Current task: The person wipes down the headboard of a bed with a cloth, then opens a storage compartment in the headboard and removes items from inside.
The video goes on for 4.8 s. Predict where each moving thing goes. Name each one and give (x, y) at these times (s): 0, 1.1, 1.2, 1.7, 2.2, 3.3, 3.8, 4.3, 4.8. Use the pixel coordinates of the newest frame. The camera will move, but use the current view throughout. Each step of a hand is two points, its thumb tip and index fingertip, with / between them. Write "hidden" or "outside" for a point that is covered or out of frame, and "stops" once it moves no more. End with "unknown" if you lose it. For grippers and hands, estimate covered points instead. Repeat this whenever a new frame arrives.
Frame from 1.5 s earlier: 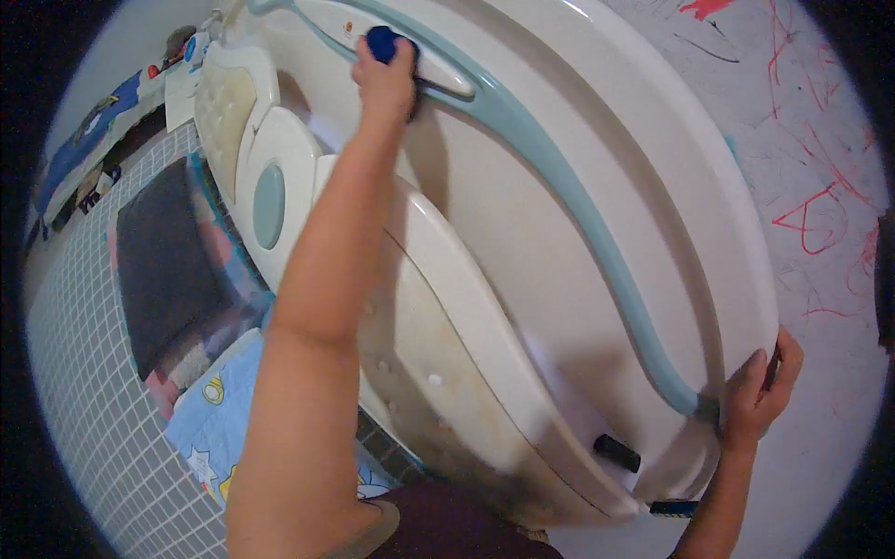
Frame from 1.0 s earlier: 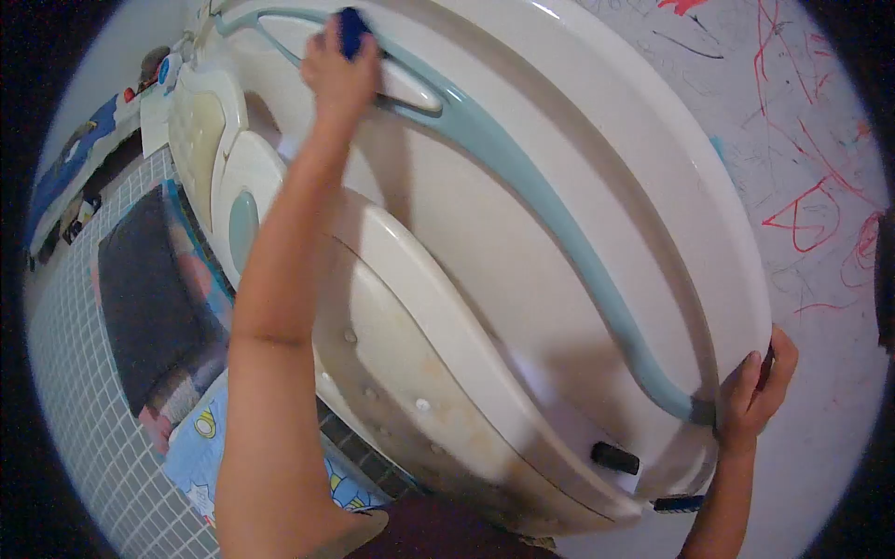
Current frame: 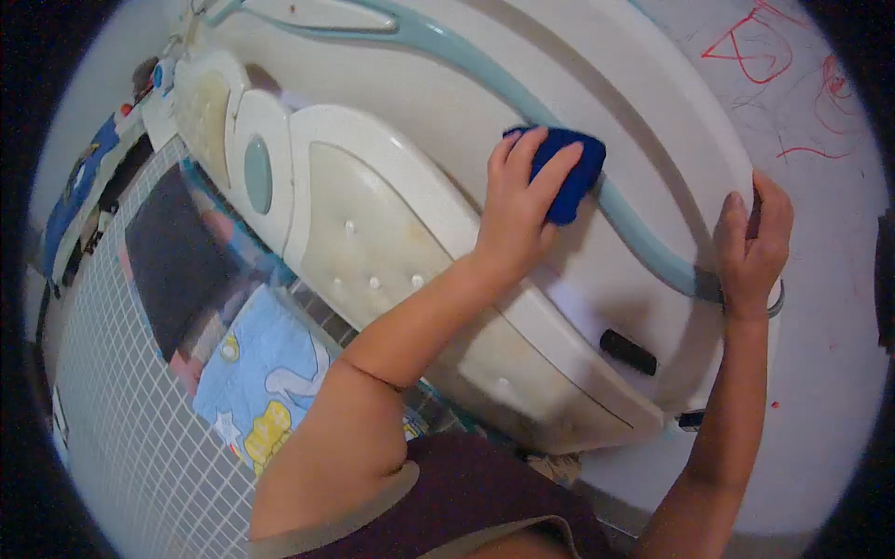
dark blue cloth: (562, 168) (325, 107) (393, 129) (511, 283) (641, 424) (328, 134) (298, 268) (305, 279) (297, 129)
left hand: (554, 206)/(576, 150) (329, 105)/(321, 93) (404, 135)/(403, 110) (514, 309)/(546, 288) (622, 454)/(641, 453) (338, 143)/(315, 131) (295, 255)/(294, 264) (296, 268)/(302, 274) (303, 133)/(289, 121)
right hand: (738, 198)/(758, 176) (722, 187)/(754, 170) (725, 186)/(755, 168) (716, 439)/(732, 424) (656, 512)/(664, 499) (640, 459)/(643, 444) (606, 451)/(606, 441) (595, 452)/(594, 441) (592, 431)/(593, 422)

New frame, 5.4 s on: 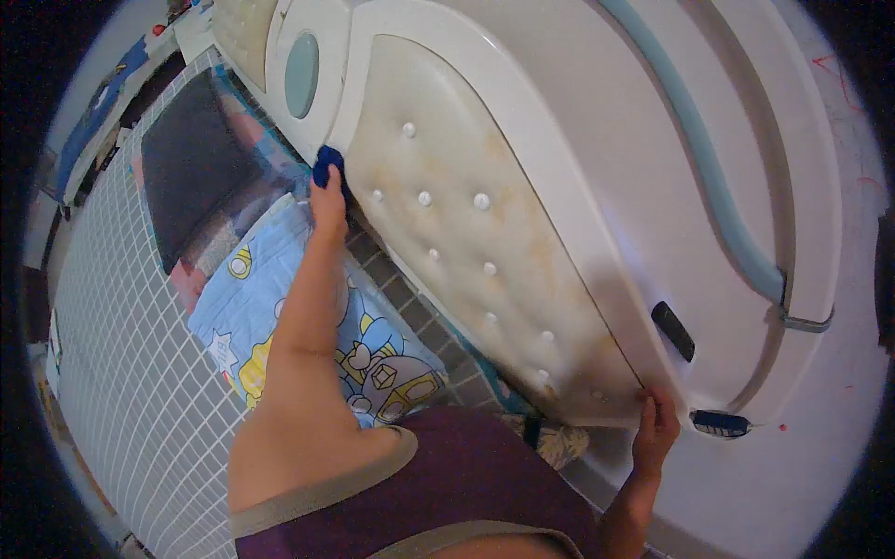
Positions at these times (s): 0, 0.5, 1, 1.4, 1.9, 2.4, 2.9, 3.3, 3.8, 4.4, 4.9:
dark blue cloth: (329, 166) (336, 178) (378, 231) (391, 234) (395, 184) (366, 133) (359, 98) (385, 74) (546, 272) (646, 415) (530, 234)
left hand: (331, 165)/(329, 168) (348, 172)/(329, 167) (392, 229)/(363, 223) (409, 243)/(376, 227) (410, 199)/(382, 169) (375, 145)/(353, 123) (375, 109)/(352, 89) (403, 84)/(382, 57) (522, 283)/(575, 283) (631, 431)/(663, 434) (506, 253)/(553, 242)
right hand: (651, 401)/(649, 392) (656, 433)/(655, 421) (632, 443)/(631, 432) (624, 452)/(625, 441) (617, 450)/(619, 440) (613, 454)/(618, 442) (603, 447)/(606, 435) (582, 477)/(588, 463) (583, 483)/(589, 468) (569, 497)/(577, 484) (589, 493)/(595, 483)

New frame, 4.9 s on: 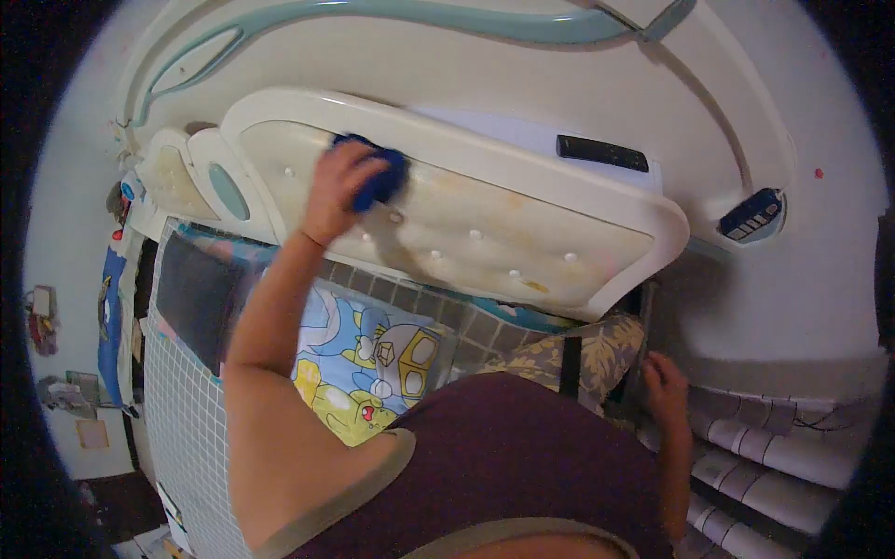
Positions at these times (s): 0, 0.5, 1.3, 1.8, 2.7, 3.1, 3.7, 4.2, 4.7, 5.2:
dark blue cloth: (372, 170) (301, 144) (655, 253) (589, 187) (332, 191) (408, 265) (395, 269) (414, 268) (485, 291) (500, 278)
left hand: (374, 195)/(385, 162) (305, 161)/(307, 125) (650, 290)/(674, 285) (579, 210)/(623, 189) (346, 207)/(335, 176) (428, 274)/(394, 256) (407, 263)/(388, 269) (424, 262)/(400, 263) (478, 271)/(484, 270) (499, 270)/(490, 260)
right hand: (649, 369)/(651, 356) (649, 365)/(651, 352) (655, 394)/(659, 381) (653, 401)/(657, 387) (642, 373)/(644, 361) (624, 375)/(628, 360) (629, 382)/(631, 371) (655, 396)/(661, 384) (649, 383)/(650, 372) (633, 387)/(636, 376)

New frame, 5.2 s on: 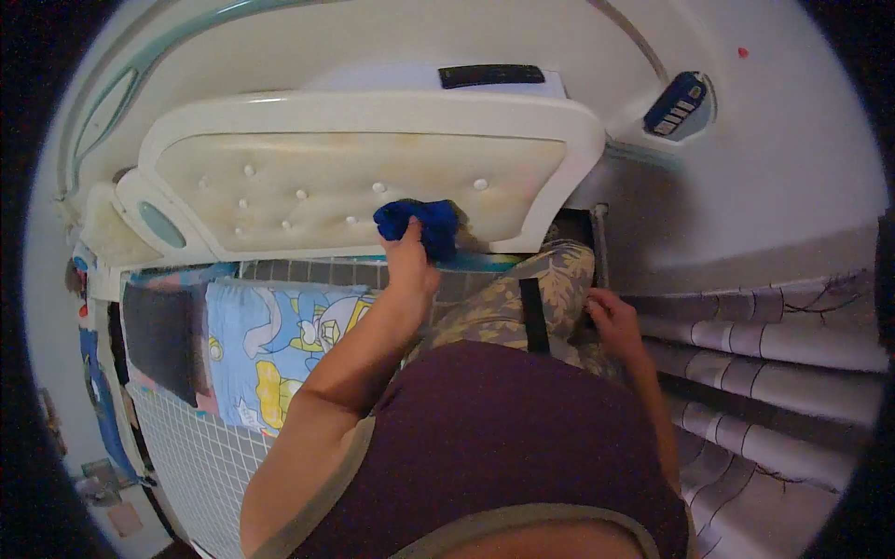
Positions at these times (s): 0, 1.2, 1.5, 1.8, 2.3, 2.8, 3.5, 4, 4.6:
dark blue cloth: (418, 225) (492, 224) (558, 179) (534, 229) (486, 236) (508, 213) (329, 195) (291, 196) (308, 210)
left hand: (414, 217)/(404, 210) (494, 255)/(510, 249) (561, 215)/(583, 202) (529, 261)/(548, 252) (483, 266)/(498, 264) (506, 247)/(528, 239) (345, 206)/(331, 183) (317, 206)/(296, 185) (314, 222)/(287, 198)
right hand: (591, 305)/(592, 293) (606, 312)/(606, 300) (616, 317)/(616, 304) (614, 322)/(616, 310) (618, 344)/(620, 332) (613, 322)/(614, 311) (598, 311)/(599, 300) (616, 310)/(618, 298) (603, 302)/(604, 293)

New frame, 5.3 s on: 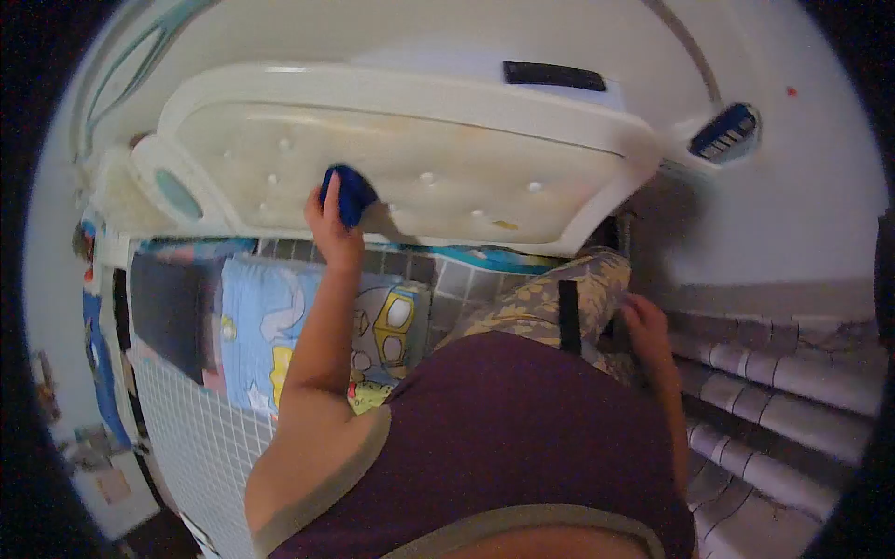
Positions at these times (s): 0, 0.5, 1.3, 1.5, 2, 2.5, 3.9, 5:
dark blue cloth: (347, 194) (512, 199) (571, 233) (608, 150) (342, 127) (568, 160) (601, 182) (592, 190)
left hand: (350, 211)/(335, 177) (513, 212)/(541, 187) (566, 252)/(585, 244) (622, 175)/(646, 163) (327, 139)/(347, 107) (580, 186)/(606, 170) (597, 202)/(617, 189) (602, 216)/(618, 208)
right hand: (624, 310)/(625, 299) (611, 305)/(612, 294) (630, 320)/(629, 310) (633, 311)/(634, 300) (638, 320)/(638, 310) (626, 302)/(627, 290) outside/(725, 551) (810, 396)/(784, 345)

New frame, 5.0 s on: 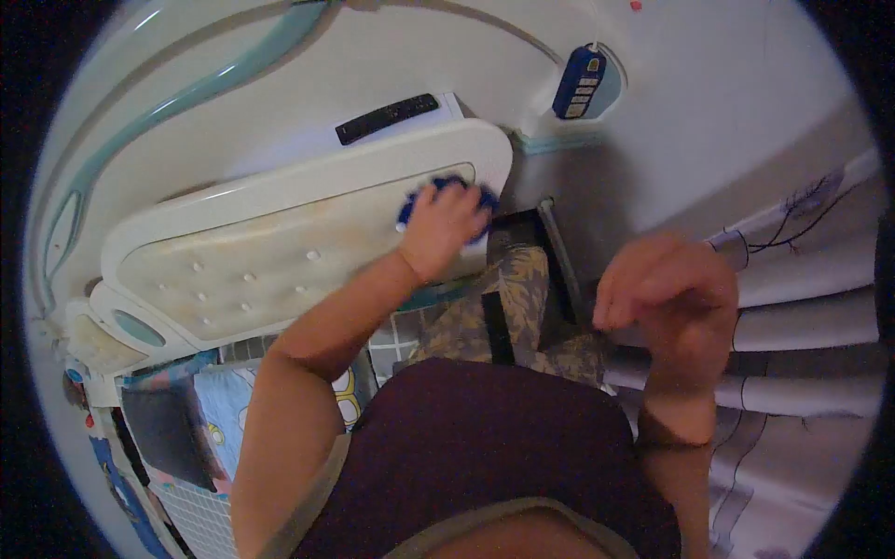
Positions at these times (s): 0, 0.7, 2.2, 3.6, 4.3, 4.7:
dark blue cloth: (449, 207) (289, 187) (229, 57) (591, 259) (582, 137) (505, 108)
left hand: (468, 227)/(482, 212) (299, 205)/(304, 174) (261, 59)/(239, 25) (411, 171)/(404, 151) (305, 136)/(300, 143) (319, 148)/(311, 152)
right hand: (701, 347)/(639, 292) (596, 219)/(586, 221) (577, 221)/(568, 228) (643, 241)/(608, 224) (623, 146)/(587, 111) (523, 85)/(495, 76)

